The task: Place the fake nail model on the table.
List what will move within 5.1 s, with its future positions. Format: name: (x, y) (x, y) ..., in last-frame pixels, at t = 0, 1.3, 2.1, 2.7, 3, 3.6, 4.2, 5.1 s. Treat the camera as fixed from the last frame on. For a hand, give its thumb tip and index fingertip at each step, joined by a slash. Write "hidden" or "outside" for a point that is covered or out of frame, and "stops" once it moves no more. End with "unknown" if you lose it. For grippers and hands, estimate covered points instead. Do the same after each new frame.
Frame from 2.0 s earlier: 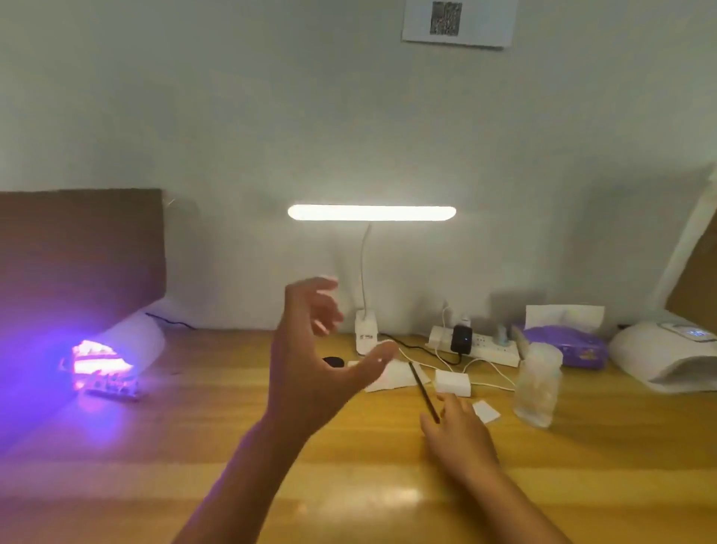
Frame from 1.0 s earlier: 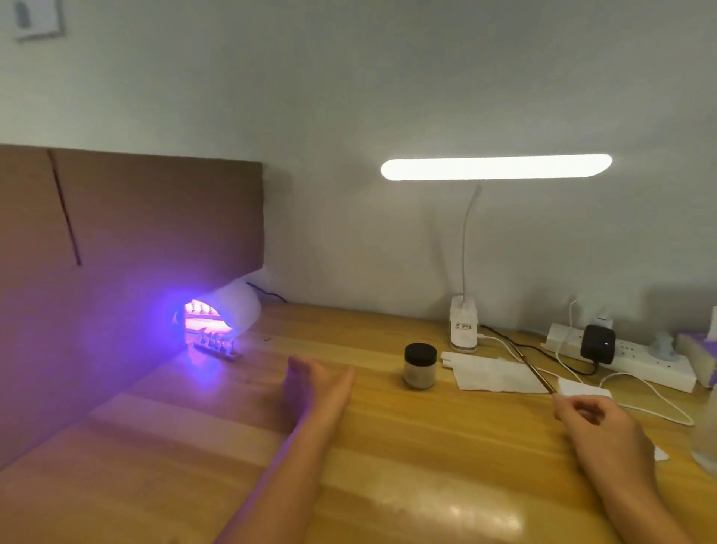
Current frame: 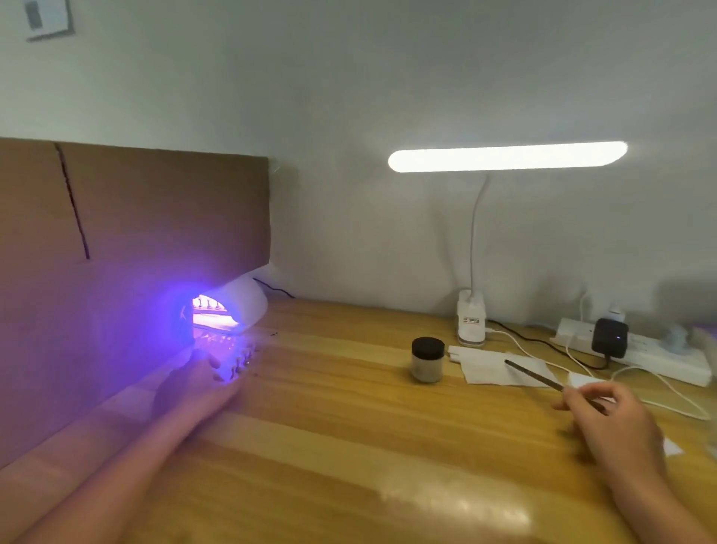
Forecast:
thin copper nail brush: (560, 388) (575, 391) (582, 400) (578, 403) (575, 403) (563, 404) (560, 405) (558, 407)
wooden fake nail display stand: (233, 367) (517, 421) (518, 423) (517, 424) (515, 426) (511, 434) (517, 440) (517, 440)
pink fake nail on metal peg: hidden (553, 414) (556, 416) (554, 418) (553, 419) (552, 429) stops
left hand: (249, 373)/(220, 366) (484, 409)/(483, 392) (477, 404)/(475, 387) (491, 407)/(486, 402) (491, 407)/(483, 404) (498, 418)/(496, 405) (511, 427)/(496, 420) (527, 433)/(522, 424)
right hand: (562, 384)/(570, 391) (548, 429)/(555, 401) (552, 435)/(559, 405) (546, 434)/(556, 405) (545, 434)/(554, 405) (538, 433)/(546, 402) stops

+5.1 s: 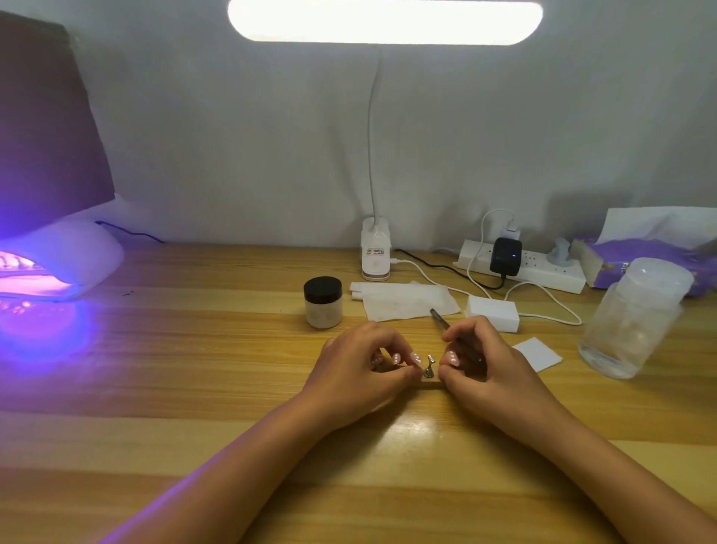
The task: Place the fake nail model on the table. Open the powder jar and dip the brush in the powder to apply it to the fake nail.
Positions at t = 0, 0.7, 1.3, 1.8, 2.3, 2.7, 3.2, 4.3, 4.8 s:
thin copper nail brush: (456, 338) (466, 329) (468, 326) (469, 326) (477, 330) (454, 327) (442, 315) (449, 319) (512, 298)
wooden fake nail display stand: (416, 379) (422, 371) (422, 368) (419, 364) (419, 360) (418, 360) (420, 336) hidden (420, 338)
small frosted powder jar: (324, 310) (324, 310) (324, 310) (324, 310) (324, 310) (336, 316) (335, 316) (403, 364) (380, 327)
black jar lid: (323, 289) (323, 289) (323, 289) (323, 289) (323, 289) (335, 295) (338, 296) (439, 351) (490, 338)
pink fake nail on metal peg: (453, 361) (459, 353) (459, 353) (457, 348) (454, 344) hidden hidden hidden (456, 327)
pink fake nail on metal peg: (379, 360) (386, 356) (387, 351) (384, 346) (385, 348) (384, 349) (389, 321) hidden hidden
left hand: (425, 372)/(420, 362) (396, 368)/(396, 361) (392, 356)/(389, 354) (390, 353)/(387, 348) (325, 305)/(283, 273) (354, 327)/(317, 288) (357, 324)/(313, 289) (437, 389)/(392, 338) (407, 347)/(378, 303)
right hand: (438, 367)/(443, 338) (441, 357)/(450, 327) (441, 369)/(452, 331) (439, 363)/(450, 329) (447, 360)/(462, 334) (425, 374)/(432, 325) (406, 387)/(421, 313) (415, 371)/(435, 319) (463, 354)/(496, 309)

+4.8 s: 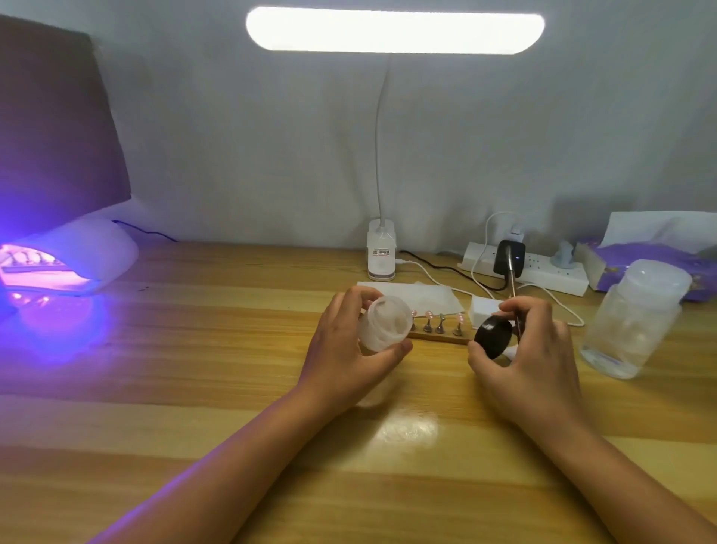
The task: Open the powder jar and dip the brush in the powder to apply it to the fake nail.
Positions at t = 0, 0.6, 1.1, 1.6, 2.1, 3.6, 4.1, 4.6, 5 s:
thin copper nail brush: (514, 297) (493, 316) (466, 380) (461, 363) (453, 360) (466, 358) (482, 331) (476, 330) (477, 334)
small frosted powder jar: (385, 323) (389, 340) (395, 343) (398, 344) (400, 346) (378, 324) (331, 305) stops
black jar lid: (493, 337) (507, 347) hidden hidden hidden hidden hidden hidden hidden
pink fake nail on metal peg: hidden hidden hidden hidden hidden hidden (397, 322) (397, 322) (387, 332)
left hand: (412, 343)/(384, 301) (420, 362)/(387, 313) (425, 367)/(391, 317) (425, 367)/(397, 316) (425, 368)/(403, 318) (402, 343)/(377, 303) (343, 317)/(313, 273) (397, 344)/(391, 302) (389, 340)/(388, 334)
right hand: (466, 351)/(499, 308) (461, 327)/(471, 314) (435, 361)/(428, 355) (433, 357)/(419, 350) (426, 357)/(420, 350) (445, 349)/(426, 328) (439, 371)/(468, 317) (439, 360)/(461, 318) (439, 360)/(464, 318)

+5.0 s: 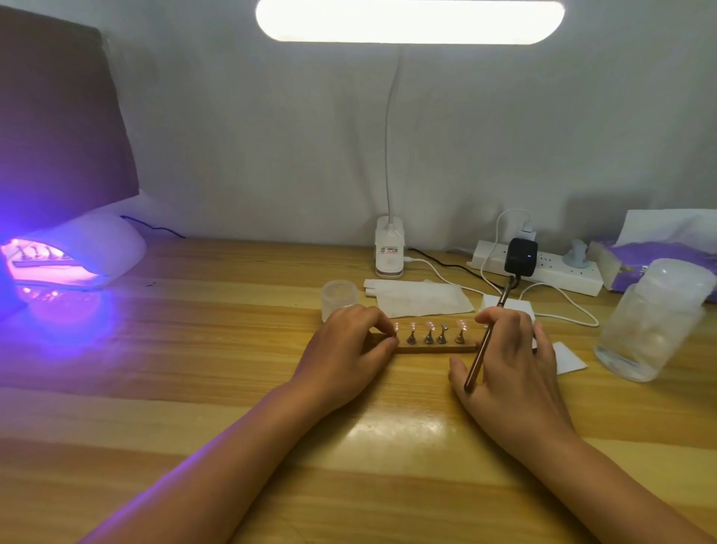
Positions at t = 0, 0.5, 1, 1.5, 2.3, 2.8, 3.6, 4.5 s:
thin copper nail brush: (488, 333) (524, 341) (530, 350) (541, 352) (503, 352) (505, 351) (498, 356) (477, 375)
pink fake nail on metal peg: (460, 333) (460, 333) (460, 333) (460, 333) (466, 334) (464, 336) (458, 338) (428, 358)
pink fake nail on metal peg: (395, 331) (396, 337) (416, 353) (422, 353) (394, 327) (396, 328) (386, 322) (385, 317)
left hand: (398, 339)/(397, 332) (398, 339)/(397, 334) (417, 363)/(417, 353) (419, 359)/(422, 353) (396, 329)/(398, 325) (400, 331)/(400, 327) (394, 333)/(390, 318) (432, 365)/(434, 352)
right hand: (449, 359)/(475, 317) (496, 302)/(479, 312) (472, 327)/(476, 330) (477, 322)/(482, 335) (463, 331)/(476, 310) (466, 335)/(476, 314) (456, 338)/(469, 312) (427, 360)/(443, 326)

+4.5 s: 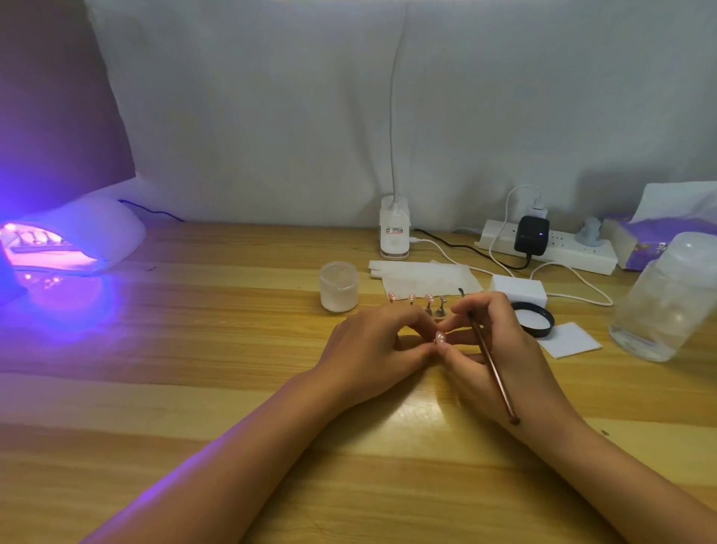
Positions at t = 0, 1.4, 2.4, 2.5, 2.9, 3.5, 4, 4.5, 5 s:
thin copper nail brush: (488, 356) (519, 352) (532, 350) (523, 351) (529, 350) (541, 347) (529, 356) (529, 355) (532, 342)
pink fake nail on metal peg: (439, 338) (428, 335) stops
left hand: (440, 346)/(443, 333) (426, 342)/(429, 337) stops
right hand: (435, 341)/(453, 306) (448, 323)/(457, 332) (453, 323)/(462, 332) (449, 321)/(456, 328) (453, 324)/(461, 331) (459, 319)/(468, 323) (450, 338)/(457, 340) (449, 339)/(459, 342) (461, 315)/(466, 320)

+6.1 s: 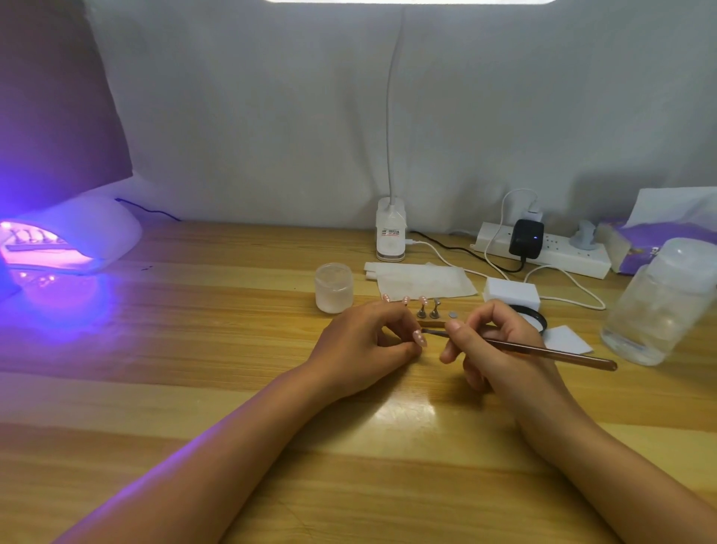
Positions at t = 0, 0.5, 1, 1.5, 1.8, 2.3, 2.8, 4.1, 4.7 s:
thin copper nail brush: (519, 348) (525, 353) (521, 351) (514, 357) (526, 355) (513, 361) (516, 355) (507, 363) (513, 361)
right hand: (449, 320)/(456, 330) (450, 338)/(457, 342) (449, 319)/(456, 323) (441, 329)/(450, 337) (447, 340)/(456, 343) (438, 340)/(449, 340) (442, 330)/(451, 331) (432, 339)/(445, 336) (438, 338)/(448, 334)

